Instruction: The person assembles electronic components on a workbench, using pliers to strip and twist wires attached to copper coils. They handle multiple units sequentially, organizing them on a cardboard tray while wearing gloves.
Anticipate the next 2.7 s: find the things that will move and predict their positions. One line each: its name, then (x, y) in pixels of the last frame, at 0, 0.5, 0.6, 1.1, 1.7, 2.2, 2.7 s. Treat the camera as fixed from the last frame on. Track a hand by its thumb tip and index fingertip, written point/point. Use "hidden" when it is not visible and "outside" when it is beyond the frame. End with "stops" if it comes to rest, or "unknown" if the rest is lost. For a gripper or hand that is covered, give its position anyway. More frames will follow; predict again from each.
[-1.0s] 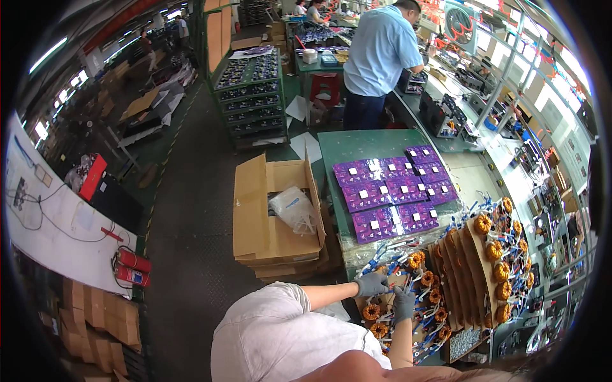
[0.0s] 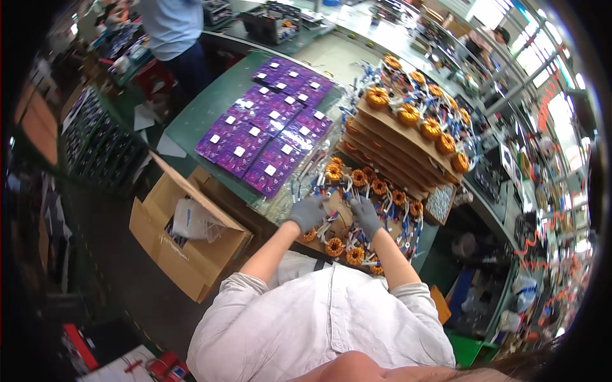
left hand: (328, 208)/(326, 198) (319, 195)/(327, 191) (320, 197)/(328, 192) (321, 195)/(327, 188) (315, 194)/(329, 191) (331, 188)/(336, 181) (327, 187)/(336, 180)
right hand: (351, 200)/(348, 203) (351, 206)/(349, 207) (351, 206)/(350, 206) (352, 193)/(349, 197) (349, 200)/(349, 200) (345, 197)/(344, 200) (338, 188)/(339, 192)

